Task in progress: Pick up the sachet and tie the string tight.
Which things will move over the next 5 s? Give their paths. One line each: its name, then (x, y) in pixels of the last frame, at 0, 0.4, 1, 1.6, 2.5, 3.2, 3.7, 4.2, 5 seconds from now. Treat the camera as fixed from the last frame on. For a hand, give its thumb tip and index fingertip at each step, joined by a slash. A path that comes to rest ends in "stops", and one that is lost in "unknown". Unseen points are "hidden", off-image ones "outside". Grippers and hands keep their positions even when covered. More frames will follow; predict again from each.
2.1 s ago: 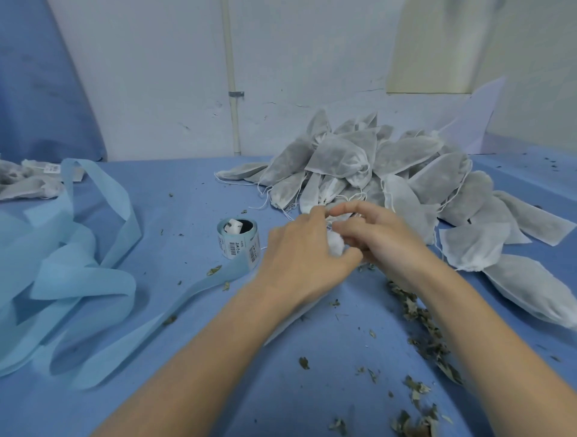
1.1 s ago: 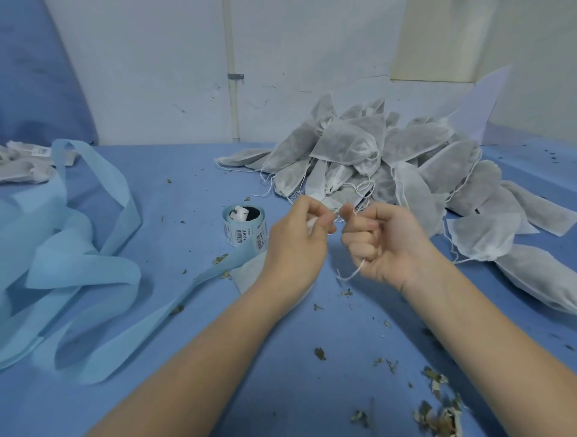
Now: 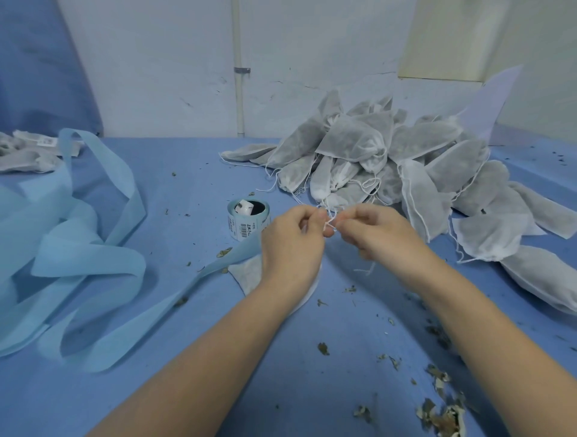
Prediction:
white herb sachet: (261, 273) (265, 271) (260, 270) (262, 272) (309, 276) (343, 295) (360, 246) (337, 237) (226, 176)
left hand: (321, 208)/(332, 219) (338, 216)/(354, 224) (334, 213)/(336, 222) (331, 216)/(338, 210) (351, 199)/(351, 209) (317, 177)/(326, 185) (368, 241)/(362, 235) (340, 206)/(348, 213) (208, 156)/(198, 166)
right hand: (335, 222)/(327, 227) (334, 230)/(341, 236) (338, 224)/(335, 224) (343, 219)/(340, 225) (340, 197)/(332, 206) (332, 198)/(331, 201) (405, 187)/(416, 204) (334, 221)/(338, 217) (276, 228)/(281, 201)

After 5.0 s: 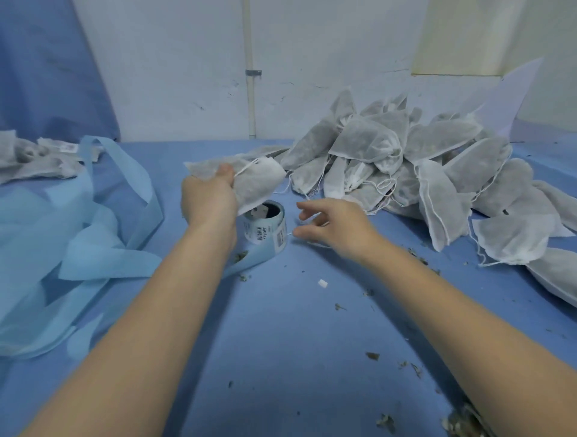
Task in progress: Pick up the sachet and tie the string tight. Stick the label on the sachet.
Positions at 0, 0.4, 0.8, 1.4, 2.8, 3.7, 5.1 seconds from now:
white herb sachet: (242, 180) (250, 188) (253, 193) (255, 195) (336, 213) (332, 212) hidden
white herb sachet: (441, 204) (441, 204) (441, 204) (441, 204) (441, 204) (441, 204) (441, 185)
white barcode label: (280, 237) (269, 230) (272, 232) (271, 232) (337, 201) (338, 201) hidden
left hand: (225, 161)/(214, 170) (236, 171)/(229, 180) (234, 174)/(222, 182) (234, 175)/(219, 185) (338, 187)/(342, 190) (341, 211)/(344, 203) (412, 208)/(413, 216)
right hand: (292, 231)/(296, 204) (269, 230)/(277, 198) (268, 228)/(285, 212) (271, 227)/(280, 229) (330, 201)/(350, 198) (337, 178)/(338, 172) (416, 175)/(413, 163)

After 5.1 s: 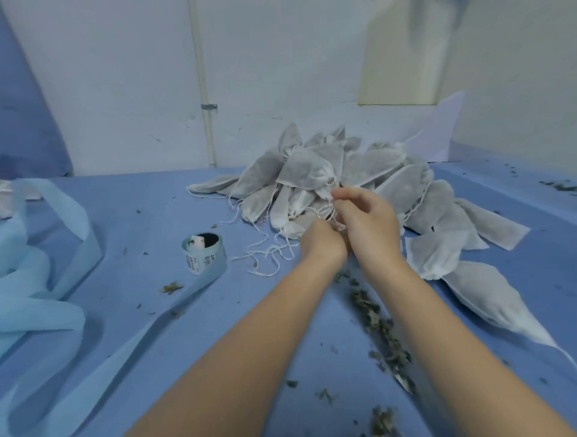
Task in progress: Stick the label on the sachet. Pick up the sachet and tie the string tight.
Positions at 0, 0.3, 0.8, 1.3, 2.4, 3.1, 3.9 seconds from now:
white herb sachet: (350, 214) (365, 215) (361, 196) (298, 225) hidden (245, 281) (238, 284)
left hand: (339, 233)/(343, 239) (355, 233)/(353, 231) (352, 221)/(359, 220) (306, 247)/(281, 198) (301, 234)/(299, 240) (309, 238)/(307, 237) (297, 234)/(307, 243)
right hand: (336, 204)/(329, 194) (363, 221)/(356, 209) (353, 211)/(361, 209) (330, 220)/(319, 233) (311, 228)/(312, 257) (320, 250)/(312, 214) (304, 257)/(283, 222)

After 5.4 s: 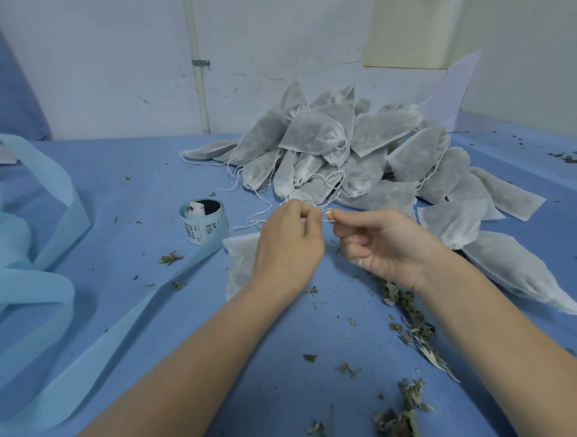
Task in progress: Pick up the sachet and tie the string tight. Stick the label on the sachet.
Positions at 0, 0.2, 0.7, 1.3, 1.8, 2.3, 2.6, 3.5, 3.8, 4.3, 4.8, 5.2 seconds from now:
white herb sachet: (250, 259) (249, 258) (246, 259) (249, 255) (277, 245) (326, 295) (341, 283) (326, 231) (313, 223) (193, 160) (202, 175) (203, 181)
left hand: (314, 205)/(318, 218) (319, 212)/(325, 211) (318, 212)/(316, 215) (316, 193)/(322, 199) (307, 185)/(311, 187) (297, 174)/(303, 180) (288, 175)/(300, 180) (335, 203)/(342, 210) (298, 201)/(312, 210) (158, 140)/(165, 159) (166, 153)/(166, 168) (170, 162)/(163, 175)
right hand: (329, 222)/(323, 223) (330, 221)/(321, 221) (329, 216)/(325, 224) (325, 197)/(329, 209) (328, 199)/(325, 201) (322, 193)/(327, 200) (327, 186)/(329, 184) (334, 207)/(333, 204) (321, 203)/(313, 200) (221, 235)/(233, 198) (200, 232)/(216, 193) (211, 234)/(216, 209)

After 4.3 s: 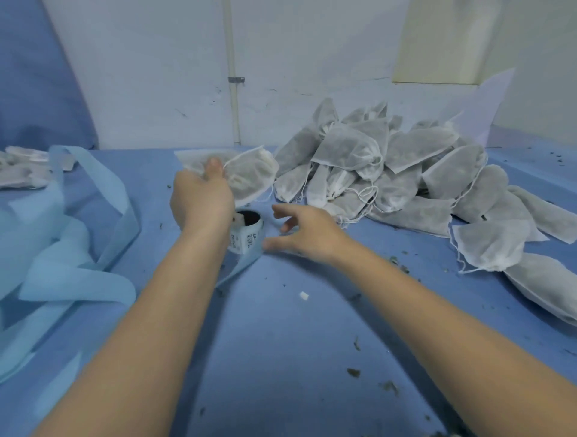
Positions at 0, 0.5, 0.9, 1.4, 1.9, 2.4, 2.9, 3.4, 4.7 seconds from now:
white herb sachet: (238, 174) (244, 187) (245, 194) (246, 194) (245, 192) (247, 195) (278, 184) (323, 210) (311, 215)
white barcode label: hidden hidden (257, 235) (262, 235) (257, 240) (268, 231) (284, 219) (329, 204) (311, 202)
left hand: (210, 156)/(213, 173) (215, 167)/(212, 180) (217, 175)/(208, 186) (218, 176)/(206, 188) (214, 175)/(205, 189) (216, 178)/(207, 191) (264, 164)/(254, 181) (327, 185)/(309, 189) (305, 183)/(305, 203)
right hand: (261, 245)/(270, 210) (240, 242)/(255, 205) (251, 245)/(255, 220) (253, 237)/(263, 230) (253, 237)/(265, 241) (238, 245)/(247, 249) (282, 224)/(294, 218) (320, 215)/(333, 202) (310, 204)/(349, 197)

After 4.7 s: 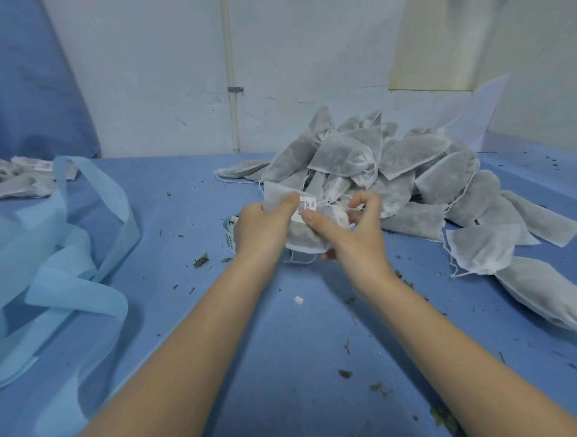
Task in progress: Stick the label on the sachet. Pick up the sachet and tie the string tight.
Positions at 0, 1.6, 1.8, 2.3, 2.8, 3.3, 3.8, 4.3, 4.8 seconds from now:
white herb sachet: (481, 248) (512, 237) (430, 193) (390, 197) (359, 222) (331, 278) (316, 291) (328, 290) (336, 292)
right hand: (303, 211)/(341, 203) (442, 187)/(436, 177) (457, 182)/(450, 173) (425, 185)/(400, 192) (390, 210)/(369, 215) (375, 229)/(367, 225) (370, 232)/(374, 240) (386, 202)/(413, 245) (398, 235)/(389, 210)

